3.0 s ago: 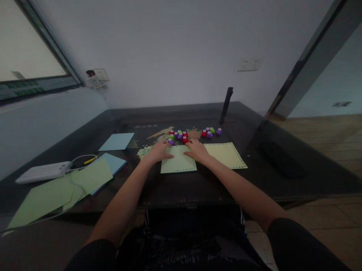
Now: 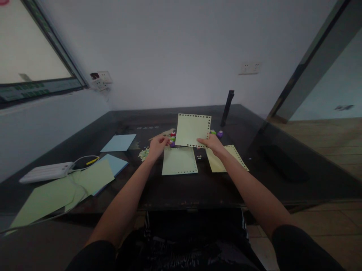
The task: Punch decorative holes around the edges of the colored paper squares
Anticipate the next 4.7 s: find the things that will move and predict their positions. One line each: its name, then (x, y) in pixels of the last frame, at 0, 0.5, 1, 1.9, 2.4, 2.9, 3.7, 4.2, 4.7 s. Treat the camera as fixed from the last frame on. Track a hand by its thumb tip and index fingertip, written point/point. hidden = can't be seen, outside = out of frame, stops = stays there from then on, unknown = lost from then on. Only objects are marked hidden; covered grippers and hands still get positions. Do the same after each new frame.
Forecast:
light green paper square: (193, 130) (204, 128) (205, 129) (216, 129) (215, 130) (214, 132) (209, 138) stops
purple craft punch: (173, 144) (170, 142) (167, 139) (198, 153) (199, 151) (198, 151) (196, 149) stops
left hand: (168, 139)/(170, 142) (175, 144)/(170, 144) (172, 142)/(168, 140) (202, 155)/(200, 149) (203, 154)/(200, 150) (202, 154)/(199, 150) (198, 148)/(196, 151) stops
right hand: (197, 140)/(196, 136) (205, 140)/(205, 137) (207, 142)/(207, 139) (214, 146)/(215, 140) (213, 147)/(214, 142) (213, 147)/(213, 143) (211, 150)/(210, 146) stops

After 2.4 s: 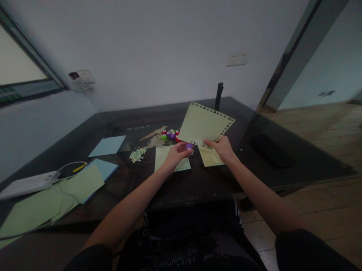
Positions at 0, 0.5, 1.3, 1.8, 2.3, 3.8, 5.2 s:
light green paper square: (205, 125) (203, 126) (199, 133) (200, 131) (200, 132) stops
left hand: (193, 150)/(191, 146) (193, 150)/(190, 146) (188, 145)/(187, 147) stops

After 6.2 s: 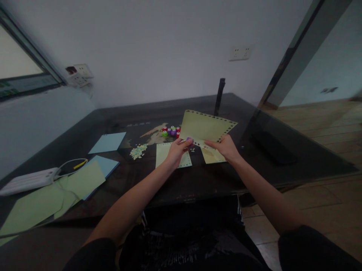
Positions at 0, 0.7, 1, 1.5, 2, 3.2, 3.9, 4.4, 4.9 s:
light green paper square: (205, 129) (210, 135) (209, 135) (208, 136) (209, 133) (216, 127) (220, 125) (241, 129) (240, 128)
purple craft punch: (189, 141) (196, 146) (195, 146) (195, 146) (195, 146) (192, 149) (193, 142) (194, 125) hidden
left hand: (192, 141)/(190, 140) (199, 145)/(197, 146) (198, 145)/(197, 147) (198, 146)/(197, 146) (198, 146)/(197, 148) (194, 155)/(197, 145) (195, 146)/(193, 141) (197, 128)/(195, 127) (210, 130)/(209, 127)
right hand: (205, 143)/(204, 136) (210, 147)/(210, 140) (209, 148)/(209, 141) (209, 148)/(209, 142) (209, 147)/(210, 142) (213, 144)/(214, 138) (223, 138)/(224, 130) (245, 141)/(247, 135) (245, 141)/(247, 135)

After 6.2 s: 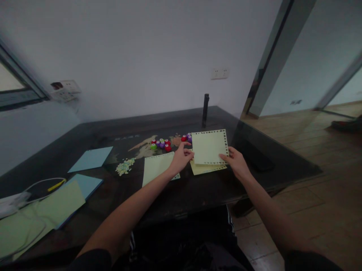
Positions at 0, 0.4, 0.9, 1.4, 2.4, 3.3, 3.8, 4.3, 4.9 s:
light green paper square: (210, 147) (209, 149) (205, 158) (204, 159) (203, 160) (198, 160) stops
left hand: (194, 154)/(191, 146) (194, 157)/(191, 153) (193, 166)/(193, 160) (193, 165)/(194, 162) (195, 175)/(198, 168) (170, 160)/(171, 157) (154, 163)/(153, 155) stops
right hand: (219, 155)/(221, 149) (220, 155)/(221, 151) (219, 158)/(217, 152) (219, 159)/(216, 151) (219, 159)/(217, 155) (201, 155)/(199, 151) (167, 159)/(169, 151) (168, 162)/(168, 151) (170, 157)/(168, 149)

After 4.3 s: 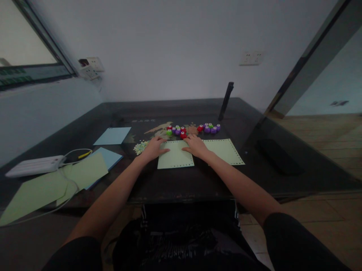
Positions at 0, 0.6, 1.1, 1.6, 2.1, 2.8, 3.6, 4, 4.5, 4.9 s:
light green paper square: (175, 154) (175, 153) (175, 148) (181, 141) (168, 129) (161, 124) (182, 119) (184, 123) stops
red craft punch: (183, 135) (183, 135) (183, 135) hidden hidden hidden (201, 140) stops
left hand: (169, 149)/(167, 141) (168, 150)/(168, 141) (165, 141)/(160, 133) (172, 146)/(171, 150) (168, 141)/(163, 147) (165, 138)/(164, 141) (187, 136)/(186, 137) (186, 140)/(185, 143) stops
right hand: (182, 149)/(183, 139) (185, 144)/(184, 136) (186, 142)/(185, 141) (191, 133)/(190, 132) (192, 128)/(191, 133) (180, 137)/(184, 134) (197, 145)/(197, 138) (200, 141)/(200, 138) stops

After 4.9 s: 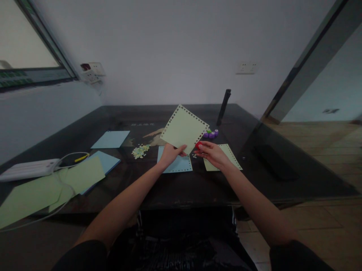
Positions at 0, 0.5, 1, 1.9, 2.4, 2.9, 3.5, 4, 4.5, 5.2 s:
light green paper square: (184, 129) (189, 130) stops
left hand: (187, 146)/(186, 146) (189, 150)/(187, 154) (189, 150)/(188, 150) (189, 151)/(188, 153) (189, 152)/(188, 154) (189, 152)/(188, 156) (190, 152)/(189, 155) (190, 153)/(189, 155) (192, 153)/(191, 154) (190, 151)/(190, 155)
right hand: (198, 146)/(198, 144) (196, 149)/(197, 147) (194, 151)/(196, 149) (194, 151)/(196, 150) (194, 151)/(196, 150) (194, 152)/(196, 150) (195, 151)/(196, 151) (195, 151)/(196, 151) (196, 152)/(197, 150) (196, 151)/(196, 147)

